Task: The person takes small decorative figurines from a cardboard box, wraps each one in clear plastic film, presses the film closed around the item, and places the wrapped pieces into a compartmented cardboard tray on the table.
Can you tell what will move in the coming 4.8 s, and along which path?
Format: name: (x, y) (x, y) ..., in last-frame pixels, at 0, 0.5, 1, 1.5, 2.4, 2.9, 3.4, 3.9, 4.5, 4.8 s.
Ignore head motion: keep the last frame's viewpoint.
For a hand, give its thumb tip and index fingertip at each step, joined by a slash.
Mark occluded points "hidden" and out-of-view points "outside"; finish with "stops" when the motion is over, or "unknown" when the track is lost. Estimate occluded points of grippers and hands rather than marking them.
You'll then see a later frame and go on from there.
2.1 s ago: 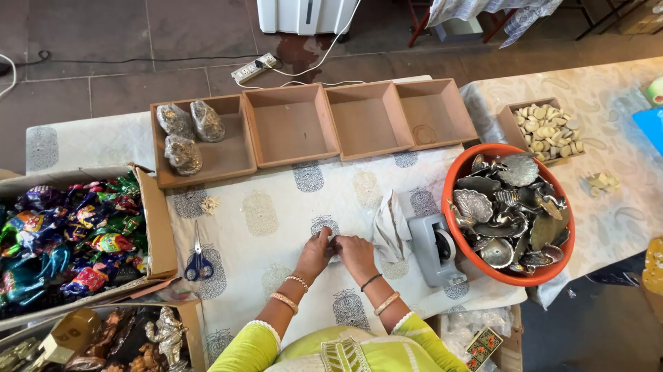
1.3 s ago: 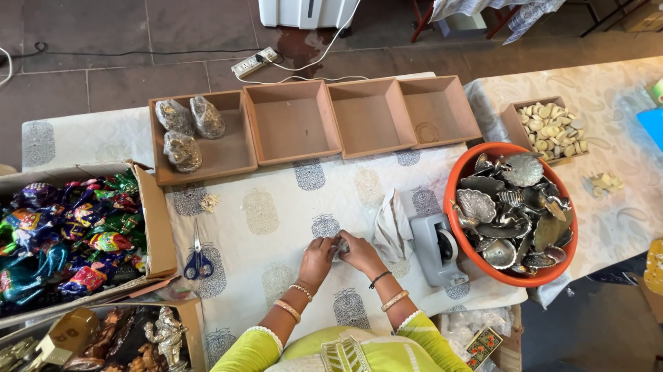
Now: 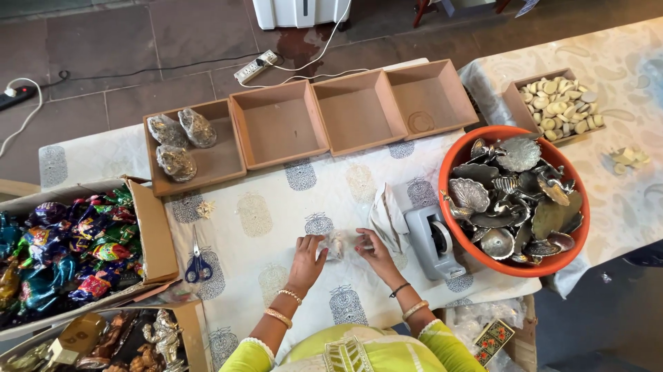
copper figurine in clear plastic wrap: (338, 245) (335, 246) (333, 245) (327, 246) (328, 275) stops
left hand: (325, 250)/(322, 237) (334, 251)/(334, 234) (335, 255)/(336, 236) (330, 248)/(333, 226) (332, 258)/(328, 251) stops
right hand: (355, 250)/(356, 232) (338, 241)/(336, 235) (335, 242)/(334, 235) (334, 246)/(333, 238) (337, 253)/(337, 246) (334, 253)/(335, 248) (333, 253)/(334, 244) (333, 253)/(334, 243) (337, 248)/(340, 238) (394, 250)/(397, 245)

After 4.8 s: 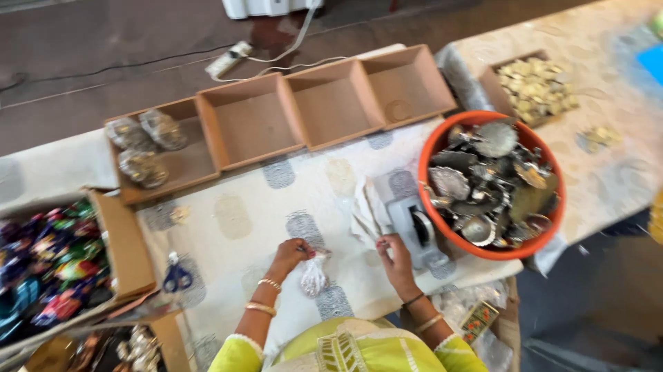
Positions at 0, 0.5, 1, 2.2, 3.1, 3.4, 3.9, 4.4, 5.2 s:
copper figurine in clear plastic wrap: (313, 275) (315, 270) (309, 259) stops
left hand: (311, 256)/(310, 252) (315, 253)/(311, 249) (311, 239)/(306, 238) (315, 244)/(308, 241) (313, 245)/(305, 235) (310, 246)/(310, 236) stops
right hand: (377, 246)/(380, 242) (444, 255)/(446, 250) (446, 256)/(446, 254) (329, 245)/(332, 246) (312, 241)/(310, 237) (313, 242)/(311, 239) (313, 240)/(311, 242) (314, 240)/(316, 240) (319, 246)/(318, 241)

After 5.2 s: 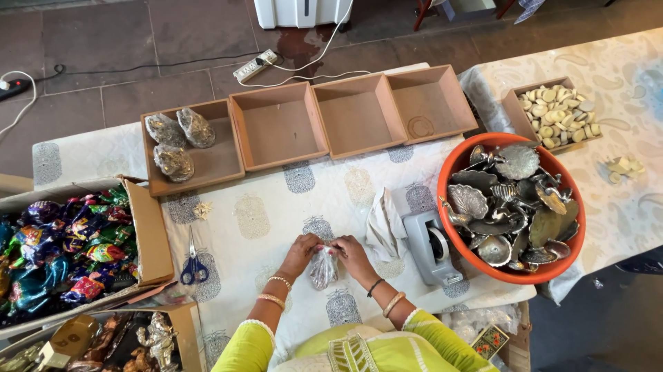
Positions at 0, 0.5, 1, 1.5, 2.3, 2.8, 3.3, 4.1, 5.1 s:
copper figurine in clear plastic wrap: (322, 268) (326, 250) (309, 245) (245, 199) (226, 167) (221, 169) stops
left hand: (320, 249)/(322, 245) (316, 232)/(317, 232) (294, 242)/(302, 239) (237, 206)/(242, 199) (210, 171)/(210, 181) (210, 180)/(211, 182) (212, 171)/(198, 165) (221, 167)/(210, 148) (319, 286)/(311, 262)
right hand: (332, 252)/(332, 247) (328, 230)/(328, 224) (342, 232)/(341, 228) (344, 253)/(341, 237) (349, 260)/(346, 246) (349, 257)/(346, 243) (347, 256)/(345, 243) (349, 255)/(346, 242) (342, 264)/(343, 248)

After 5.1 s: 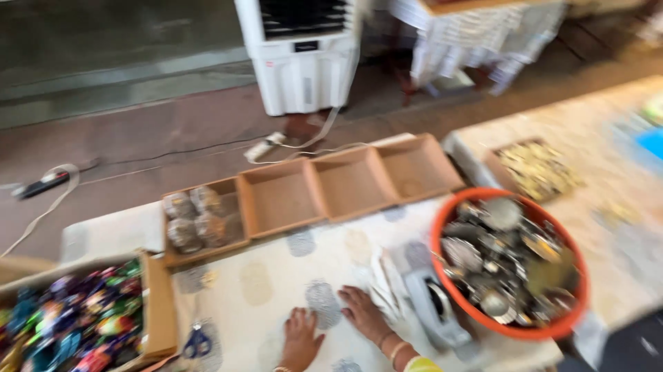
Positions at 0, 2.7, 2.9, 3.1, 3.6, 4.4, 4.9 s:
clear plastic film sheet: hidden outside outside outside (429, 345) (403, 326) (399, 322)
right hand: (343, 308)/(342, 292) outside outside/(551, 368) (513, 358)/(498, 348) (466, 334)/(463, 330) (502, 368)/outside (468, 342)/(460, 335)

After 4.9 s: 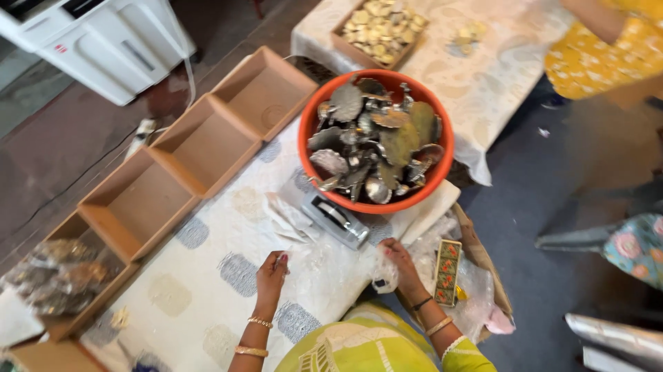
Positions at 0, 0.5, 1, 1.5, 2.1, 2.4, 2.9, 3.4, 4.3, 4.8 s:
clear plastic film sheet: (323, 265) (272, 294) (243, 301) (245, 294) (251, 287) (251, 284) (246, 277) stops
small crumpled scrap of clear plastic: (383, 271) (322, 282) hidden hidden hidden (307, 235) (365, 214) (338, 188) (334, 187) hidden
left hand: (285, 258)/(289, 256) (238, 287)/(247, 288) (222, 311)/(224, 317) (250, 308)/(233, 293) (267, 303)/(252, 281) (263, 308)/(246, 283) (258, 303)/(241, 281) (260, 302)/(247, 278) (260, 302)/(249, 285) (260, 301)/(247, 280)
right hand: (388, 251)/(382, 247) (300, 274)/(304, 273) (259, 265)/(258, 257) (271, 284)/(257, 264) (273, 277)/(261, 258) (299, 231)/(294, 220) (369, 222)/(366, 208) (338, 204)/(337, 190) (329, 199)/(328, 189) (321, 203)/(330, 196)

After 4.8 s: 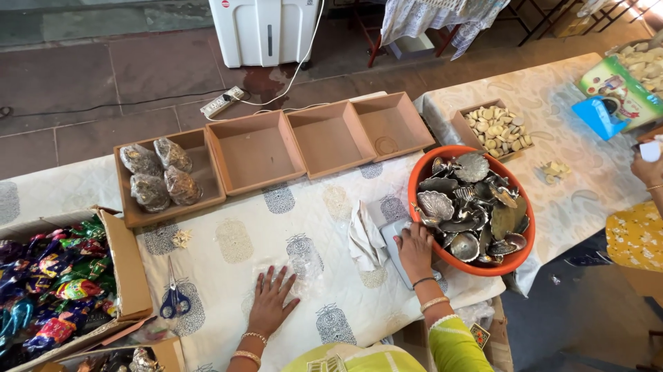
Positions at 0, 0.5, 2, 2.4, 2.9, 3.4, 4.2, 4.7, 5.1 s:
clear plastic film sheet: (300, 269) (300, 269) (305, 276) (301, 273) (304, 261) (301, 263) (297, 258) stops
left hand: (299, 299)/(294, 273) (298, 304)/(295, 276) (285, 294)/(285, 285) (272, 275)/(269, 272) (292, 270)/(291, 259) (290, 273)/(294, 259) (279, 282)/(287, 274) (301, 268)/(299, 267) (299, 277)/(300, 272)
right hand: (396, 238)/(404, 236) (360, 261)/(361, 249) (328, 278)/(323, 258) (326, 256)/(321, 252) (311, 239)/(320, 242) (309, 271)/(310, 263) stops

